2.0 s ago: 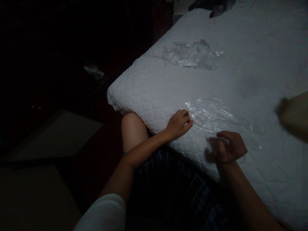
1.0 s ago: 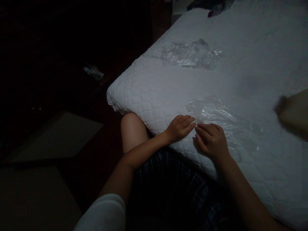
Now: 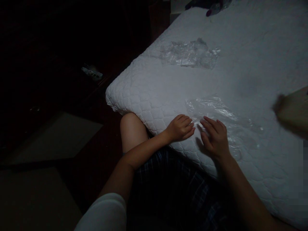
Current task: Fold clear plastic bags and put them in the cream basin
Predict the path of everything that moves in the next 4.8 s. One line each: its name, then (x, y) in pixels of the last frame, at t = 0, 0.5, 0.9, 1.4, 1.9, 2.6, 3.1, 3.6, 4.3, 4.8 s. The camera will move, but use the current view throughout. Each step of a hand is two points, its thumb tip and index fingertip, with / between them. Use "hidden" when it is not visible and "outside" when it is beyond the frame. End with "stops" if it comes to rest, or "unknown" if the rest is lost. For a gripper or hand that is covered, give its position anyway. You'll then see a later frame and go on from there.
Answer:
clear plastic bag: (219, 118) (218, 121) (217, 113) (218, 112) (214, 114) (220, 122) stops
left hand: (194, 130)/(193, 126) (193, 128)/(193, 126) (193, 129)/(195, 123) (193, 128)/(194, 122) (193, 128)/(194, 122) (195, 132)/(198, 129) (197, 131)/(199, 129) (200, 133)/(202, 131) (200, 133)/(199, 131) (204, 131)/(198, 131)
right hand: (202, 133)/(199, 122) (222, 131)/(217, 122) (203, 126)/(199, 119) (203, 124)/(200, 116) (210, 124)/(205, 116) (212, 142)/(207, 133) (216, 143)/(210, 134) (217, 143)/(212, 131) (212, 141)/(209, 137) (212, 136)/(222, 128)

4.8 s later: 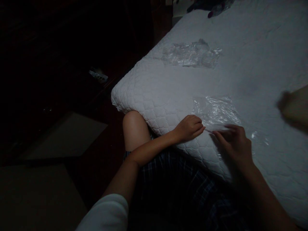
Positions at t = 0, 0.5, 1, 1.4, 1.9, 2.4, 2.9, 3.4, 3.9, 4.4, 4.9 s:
left hand: (205, 129)/(200, 129) (207, 128)/(200, 128) (206, 129)/(202, 128) (205, 134)/(204, 131) (204, 133)/(202, 130) (202, 136)/(206, 135) (204, 137)/(203, 135) (202, 138)/(206, 136) (203, 139)/(204, 137) (203, 139)/(206, 136) (203, 139)/(207, 137)
right hand: (213, 133)/(223, 125) (224, 130)/(231, 131) (213, 136)/(211, 131) (212, 137)/(211, 131) (214, 136)/(213, 129) (217, 135)/(216, 126) (220, 136)/(218, 127) (232, 140)/(227, 132) (225, 144)/(217, 139) (226, 144)/(217, 138) (223, 140)/(219, 134)

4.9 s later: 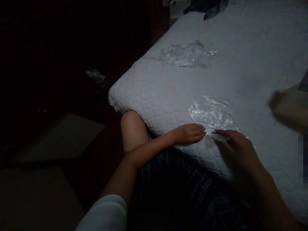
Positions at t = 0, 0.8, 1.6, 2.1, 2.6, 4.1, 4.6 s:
left hand: (200, 137)/(204, 135) (200, 137)/(204, 135) (200, 138)/(204, 135) (200, 137)/(204, 135) (200, 138)/(203, 135) (206, 135)/(207, 132) (206, 141)/(211, 136)
right hand: (218, 138)/(215, 132) (214, 134)/(214, 132) (214, 134)/(211, 130) (208, 132)/(203, 123) (211, 132)/(205, 124) (235, 141)/(229, 133) (231, 143)/(224, 136)

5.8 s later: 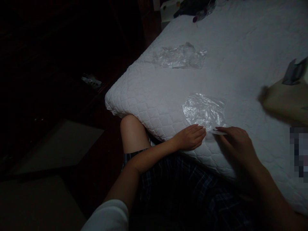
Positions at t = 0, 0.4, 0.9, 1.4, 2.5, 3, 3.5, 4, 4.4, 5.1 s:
right hand: (217, 135)/(215, 129) (216, 131)/(219, 131) (214, 132)/(212, 129) (211, 135)/(205, 125) (231, 132)/(227, 126) (236, 133)/(231, 127) (232, 140)/(226, 135) (229, 135)/(226, 131) (226, 138)/(221, 133) (217, 131)/(219, 132)

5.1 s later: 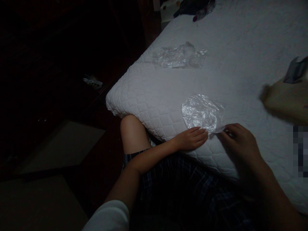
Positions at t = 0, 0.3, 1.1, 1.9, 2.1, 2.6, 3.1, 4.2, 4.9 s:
clear plastic bag: (204, 115) (203, 115) (203, 115) (200, 114) (199, 115) (200, 116) (201, 116) (200, 120) (200, 120)
left hand: (200, 141)/(206, 138) (200, 142)/(206, 139) (200, 141)/(207, 137) (201, 142)/(206, 133) (201, 142)/(206, 133) (199, 142)/(206, 136) (182, 101)/(182, 103) (183, 101)/(184, 101) (179, 101)/(183, 103)
right hand: (217, 131)/(219, 131) (214, 129)/(219, 129) (213, 128)/(219, 128) (213, 133)/(212, 129) (214, 133)/(211, 129) (224, 129)/(223, 127) (221, 112)/(222, 112) (217, 110)/(217, 110) (220, 112)/(217, 111)

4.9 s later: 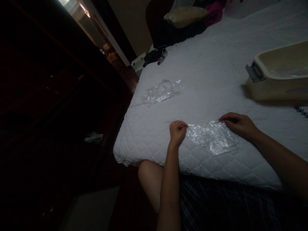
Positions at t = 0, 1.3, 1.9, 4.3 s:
clear plastic bag: (212, 136) (208, 139) (209, 138) (206, 139)
left hand: (183, 126)/(187, 126) (195, 139)/(193, 130) (194, 140)/(192, 131) unknown
right hand: (223, 121)/(221, 121) (204, 126)/(200, 123) (212, 134)/(207, 126) (215, 130)/(215, 129)

